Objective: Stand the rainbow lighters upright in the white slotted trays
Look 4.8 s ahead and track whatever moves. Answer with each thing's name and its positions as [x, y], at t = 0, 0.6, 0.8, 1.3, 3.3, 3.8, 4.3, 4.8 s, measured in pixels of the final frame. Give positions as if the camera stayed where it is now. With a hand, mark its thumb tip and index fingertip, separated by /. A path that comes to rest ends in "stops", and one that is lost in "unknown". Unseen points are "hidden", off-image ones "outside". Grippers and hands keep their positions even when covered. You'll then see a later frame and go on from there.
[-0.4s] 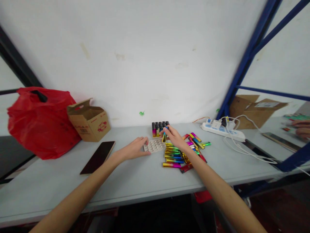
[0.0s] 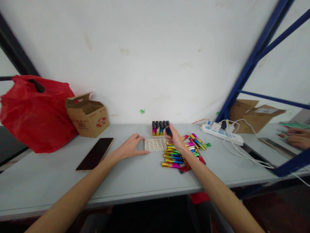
blue and gold lighter: [168, 133] [166, 133] [160, 132] [148, 138] stops
green and gold lighter: hidden hidden hidden hidden [168, 128] [163, 134] [153, 138] [149, 141]
left hand: [149, 153]/[146, 142] [149, 156]/[147, 144] [150, 156]/[147, 144] [150, 156]/[146, 146] [150, 156]/[146, 147] [151, 155]/[146, 147] [150, 155]/[146, 146] [150, 156]/[144, 148]
right hand: [168, 125]/[166, 134] [166, 126]/[162, 134] [158, 134]/[157, 135] [149, 137]/[149, 135] [164, 127]/[169, 136] [158, 132]/[161, 139] [151, 139]/[154, 142] [148, 140]/[151, 141]

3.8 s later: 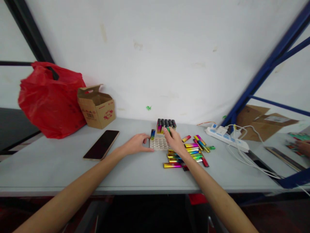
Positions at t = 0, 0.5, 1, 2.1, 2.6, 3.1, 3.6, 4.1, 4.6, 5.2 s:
green and gold lighter: [169, 132] [159, 135] [153, 137] [153, 136] [153, 136] [153, 136] [153, 136] [153, 136] [153, 136] hidden
pink and gold lighter: hidden hidden hidden hidden [201, 138] [184, 120] [168, 134] [166, 135] [157, 140] [153, 139]
right hand: [164, 130]/[166, 136] [156, 135]/[159, 139] [153, 136]/[156, 138] [168, 131]/[169, 133] [199, 137]/[200, 136] [183, 116]/[182, 117] [166, 127]/[167, 139] [166, 126]/[163, 136] [155, 137]/[157, 137] [155, 137]/[160, 140]

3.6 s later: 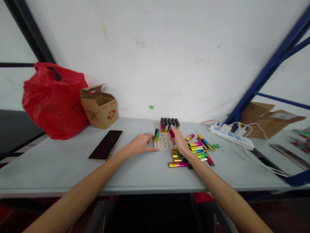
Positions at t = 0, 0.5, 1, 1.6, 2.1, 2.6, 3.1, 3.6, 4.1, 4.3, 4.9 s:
pink and gold lighter: [172, 133] [171, 134] [161, 139] [157, 138] stops
blue and gold lighter: [204, 142] [204, 142] [204, 142] [204, 142] [204, 141] [187, 121] [174, 126] [172, 128] [174, 133] [173, 132] [171, 131]
right hand: [170, 125]/[171, 138] [170, 125]/[167, 136] [159, 136]/[161, 136] [159, 137]/[164, 139] [206, 142]/[205, 140] [181, 122]/[179, 120] [173, 126]/[172, 121] [168, 128]/[168, 128] [168, 131]/[173, 138] [166, 130]/[171, 137] [166, 130]/[167, 135]

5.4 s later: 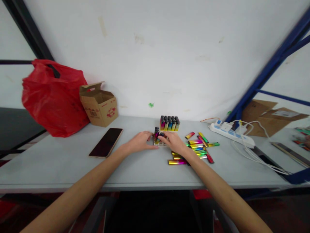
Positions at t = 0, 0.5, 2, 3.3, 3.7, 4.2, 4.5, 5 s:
pink and gold lighter: hidden hidden [173, 120] [159, 140] [155, 139] stops
red and gold lighter: [190, 135] [190, 135] [190, 135] [190, 135] [190, 135] [191, 134] [191, 129] [182, 115]
right hand: [158, 137]/[161, 140] [167, 130]/[169, 135] [171, 118]/[170, 123] [158, 141]/[162, 143] [164, 135]/[167, 140] [191, 136]/[188, 133] [189, 131]/[188, 129] [183, 114]/[183, 113]

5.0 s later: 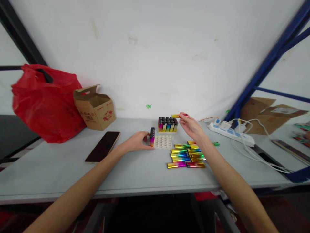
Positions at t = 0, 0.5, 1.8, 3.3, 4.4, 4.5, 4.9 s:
red and gold lighter: [179, 116] [175, 118] [159, 131] stops
green and gold lighter: [203, 138] [203, 138] [203, 138] [201, 135] [178, 129] [177, 130] [171, 130]
right hand: [180, 115]/[181, 114] [173, 113]/[173, 121] [158, 131]/[160, 132] [200, 135]/[201, 135] [172, 126]/[178, 136] [171, 127]/[178, 136] [167, 129]/[169, 135]

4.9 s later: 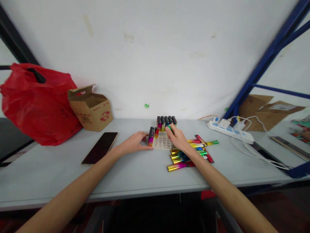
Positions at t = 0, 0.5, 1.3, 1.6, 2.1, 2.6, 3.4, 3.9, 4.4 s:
green and gold lighter: [170, 129] [160, 134] [156, 134] [156, 134] [156, 134] [156, 134] hidden hidden hidden
red and gold lighter: [201, 140] [201, 140] [201, 140] [198, 135] [194, 128] [171, 128] [159, 135] [156, 137] [156, 137]
right hand: [166, 128]/[168, 134] [159, 133]/[162, 136] [158, 136]/[161, 135] [192, 132]/[192, 131] [190, 125]/[189, 127] [165, 126]/[171, 134] [158, 133]/[161, 136] [155, 138]/[161, 141] [194, 128]/[191, 128]

